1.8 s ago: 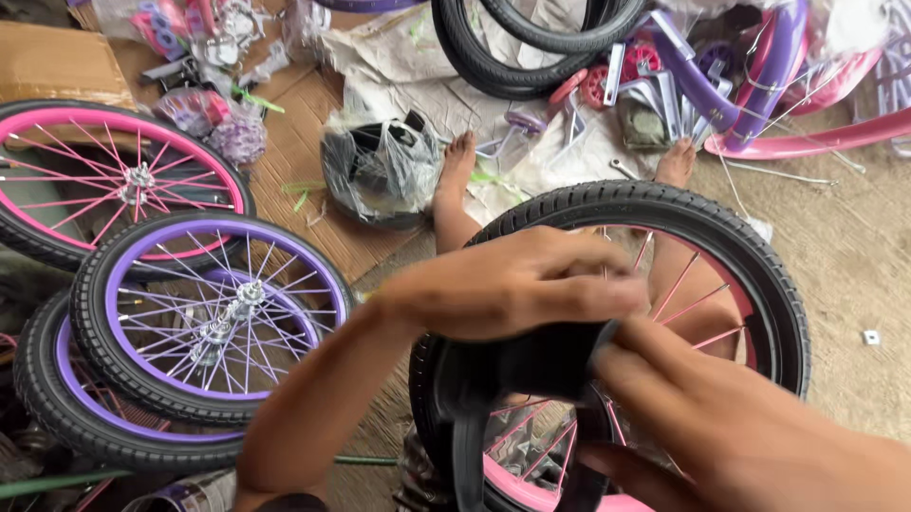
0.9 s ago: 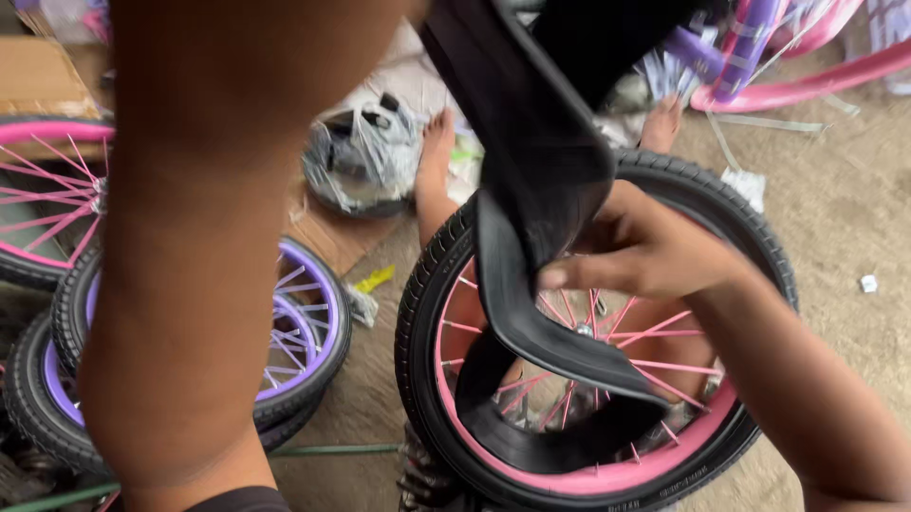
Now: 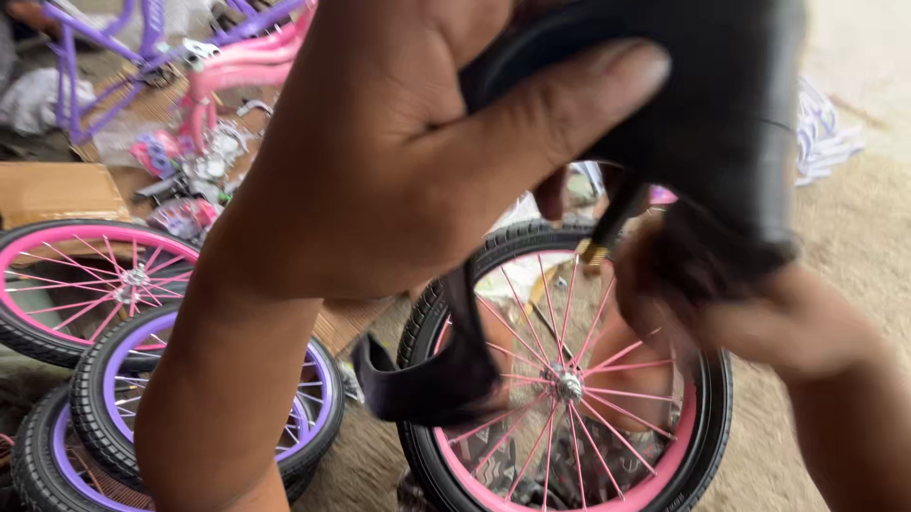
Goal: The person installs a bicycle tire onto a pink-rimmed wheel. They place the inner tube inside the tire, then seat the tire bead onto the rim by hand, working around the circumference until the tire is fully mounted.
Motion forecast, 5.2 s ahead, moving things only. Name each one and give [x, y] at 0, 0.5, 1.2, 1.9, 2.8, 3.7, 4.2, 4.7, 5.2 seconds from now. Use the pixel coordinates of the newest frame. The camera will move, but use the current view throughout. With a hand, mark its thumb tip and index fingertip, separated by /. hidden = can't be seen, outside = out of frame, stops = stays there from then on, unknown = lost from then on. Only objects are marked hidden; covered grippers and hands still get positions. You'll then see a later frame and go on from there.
pink-rimmed wheel with black tire: [568, 381] [568, 381] [563, 368] [562, 361] [562, 344] [565, 346] [567, 345] [569, 341] [576, 354]
black inner tube: [641, 156] [613, 287] [566, 302] [558, 331] [543, 330] [545, 316] [562, 336] [567, 340] [576, 367]
left hand: [606, 121]/[661, 71] [582, 262]/[597, 249] [543, 281]/[540, 257] [546, 286]/[533, 247] [462, 213]/[472, 199] [510, 231]/[524, 209] [520, 261]/[524, 213] [546, 238]/[545, 200] [581, 256]/[553, 207]
right hand: [675, 321]/[646, 289] [710, 369]/[676, 303] [600, 293]/[581, 239] [592, 283]/[582, 230] [597, 276]/[561, 234] [566, 275]/[569, 205] [583, 265]/[574, 202] [593, 255]/[575, 205] [588, 309]/[561, 283]

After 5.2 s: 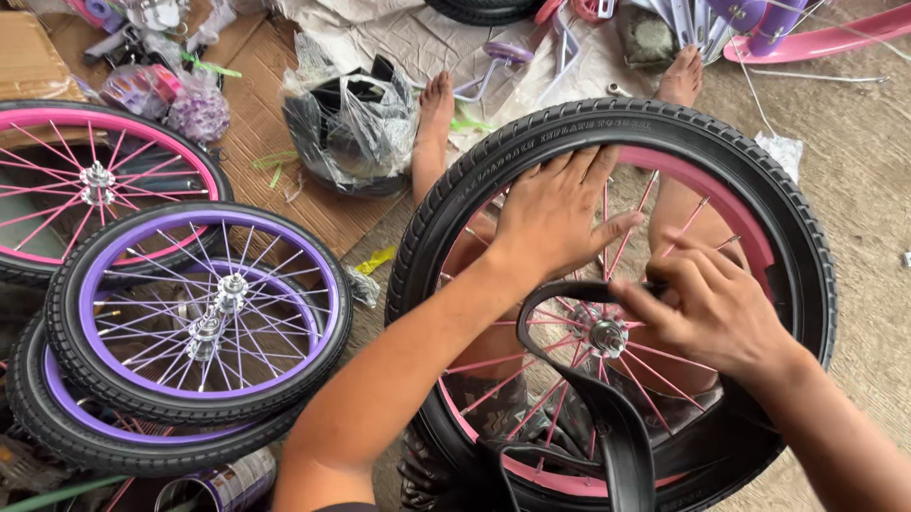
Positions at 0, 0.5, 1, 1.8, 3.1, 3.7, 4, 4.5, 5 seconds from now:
pink-rimmed wheel with black tire: [605, 320] [607, 320] [593, 316] [570, 307] [587, 310] [598, 317] [600, 311] [602, 316] [601, 323]
black inner tube: [605, 391] [609, 353] [599, 367] [592, 369] [605, 378] [618, 398] [623, 389] [626, 390] [627, 399]
left hand: [637, 221]/[608, 135] [615, 191]/[618, 148] [614, 227]/[636, 169] [589, 160]/[596, 124] [588, 180]/[593, 150] [580, 210]/[604, 136] [582, 198]/[598, 137] [591, 207]/[598, 162] [594, 206]/[604, 158]
right hand: [634, 303]/[602, 275] [650, 204]/[650, 165] [642, 192]/[653, 158] [613, 149]/[647, 77] [613, 148]/[649, 109] [633, 145]/[659, 120] [649, 169]/[634, 146] [651, 189]/[640, 155] [625, 200]/[632, 154]

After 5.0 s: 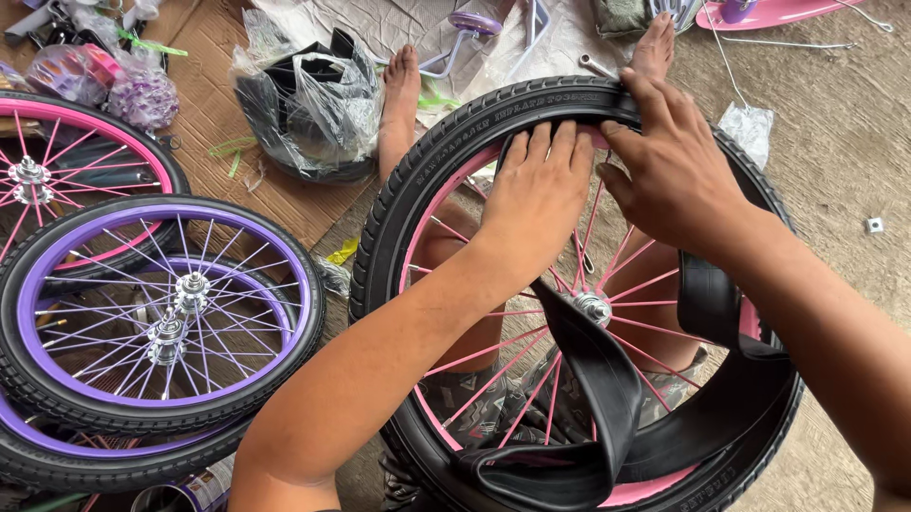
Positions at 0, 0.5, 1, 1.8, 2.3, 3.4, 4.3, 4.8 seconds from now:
pink-rimmed wheel with black tire: [581, 302] [581, 307] [582, 301] [581, 299] [585, 294] [568, 276] [573, 283] [576, 295]
black inner tube: [609, 377] [608, 389] [598, 387] [594, 360] [592, 346] [571, 346] [575, 373] [569, 375]
left hand: [570, 180]/[579, 128] [579, 194]/[582, 133] [575, 189]/[590, 142] [574, 146]/[561, 54] [552, 96]/[568, 60] unknown
right hand: [601, 172]/[607, 124] [595, 189]/[613, 115] [610, 149]/[629, 120] [613, 122]/[616, 62] [624, 78]/[626, 65] [612, 135]/[606, 102] [674, 145]/[636, 114] [672, 188]/[645, 155]

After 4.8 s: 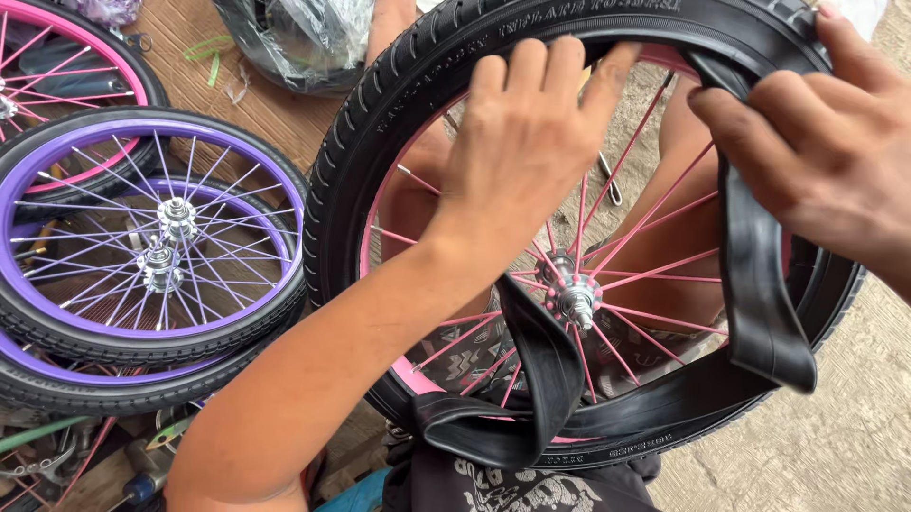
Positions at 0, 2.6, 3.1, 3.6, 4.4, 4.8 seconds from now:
pink-rimmed wheel with black tire: [575, 270] [577, 279] [598, 277] [588, 272] [580, 262] [582, 266]
black inner tube: [555, 363] [575, 355] [602, 360] [591, 349] [585, 331] [582, 338]
left hand: [577, 94]/[617, 30] [594, 23]/outside [588, 6]/outside [574, 59]/outside [575, 55]/outside [599, 58]/outside
right hand: [718, 140]/[690, 93] [591, 69]/outside [600, 69]/outside unknown

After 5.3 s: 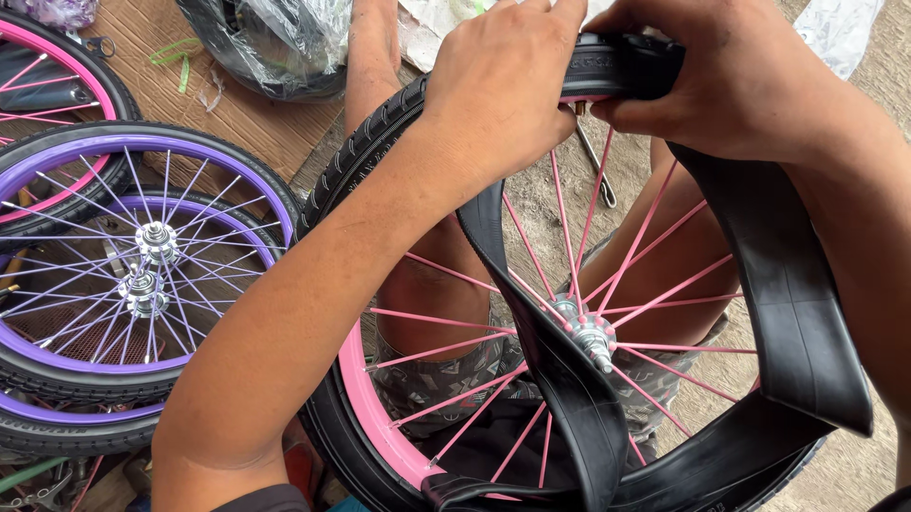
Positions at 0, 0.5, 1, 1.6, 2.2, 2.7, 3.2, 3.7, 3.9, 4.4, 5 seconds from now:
pink-rimmed wheel with black tire: [584, 324] [582, 324] [581, 329] [577, 332] [585, 320] [584, 294] [519, 301] [540, 302] [536, 305] [529, 310] [501, 315]
black inner tube: [587, 398] [584, 390] [583, 393] [576, 395] [597, 402] [658, 341] [599, 335] [615, 371] [598, 363] [567, 372] [456, 202]
left hand: [564, 108]/[573, 8] [565, 95]/[581, 26] [564, 93]/[582, 49] [561, 90]/[585, 44] [535, 125]/[533, 15] [377, 325]/[322, 275] [392, 432]/[378, 376] [413, 418]/[410, 404] [417, 429]/[411, 423] [408, 429]/[406, 419] [381, 413]/[385, 402]
right hand: [603, 113]/[599, 38] [616, 106]/[625, 44] [616, 115]/[607, 50] [613, 115]/[604, 56] [757, 171]/[793, 30] unknown

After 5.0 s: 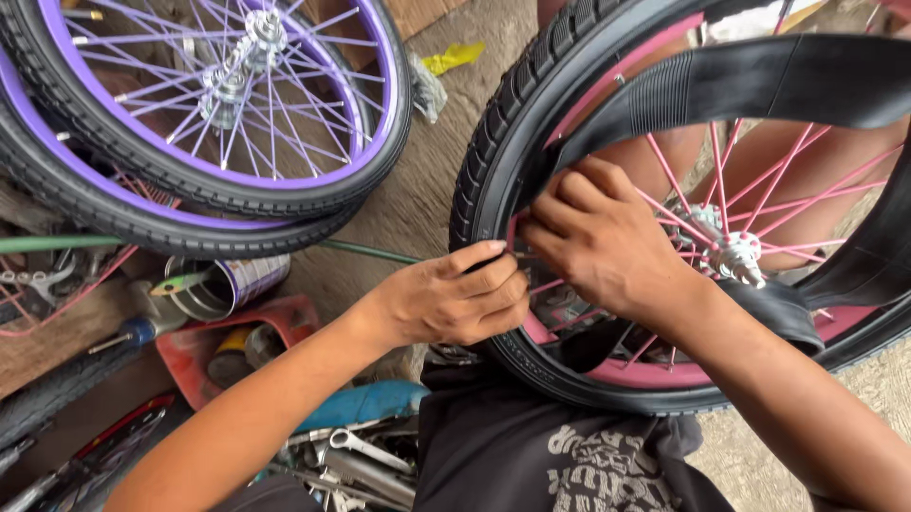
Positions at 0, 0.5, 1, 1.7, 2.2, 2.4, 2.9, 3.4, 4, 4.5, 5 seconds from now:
pink-rimmed wheel with black tire: [719, 235] [737, 246] [717, 238] [721, 222] [718, 231] [723, 231] [731, 252] [721, 264] [724, 266] [781, 218] [769, 216]
black inner tube: [740, 85] [755, 129] [721, 105] [724, 99] [720, 115] [728, 112] [744, 318] [756, 394] [762, 426] [763, 415] [734, 374]
left hand: [506, 304]/[515, 293] [515, 327]/[511, 328] [508, 309]/[508, 304] [514, 302]/[511, 298] [508, 298]/[507, 295] [506, 297]/[508, 297] [513, 295]/[519, 294] [507, 348]/[536, 301] [570, 396]/[561, 393] [595, 339]/[595, 328] [568, 326]/[557, 325]
right hand: [544, 257]/[529, 225] [563, 295]/[545, 264] [552, 265]/[540, 234] [573, 249]/[541, 214] [580, 259]/[559, 223] [603, 282]/[578, 246] [640, 397]/[614, 359] [602, 392]/[605, 355] [587, 446]/[602, 391] [548, 388]/[593, 344] [548, 391]/[582, 333]

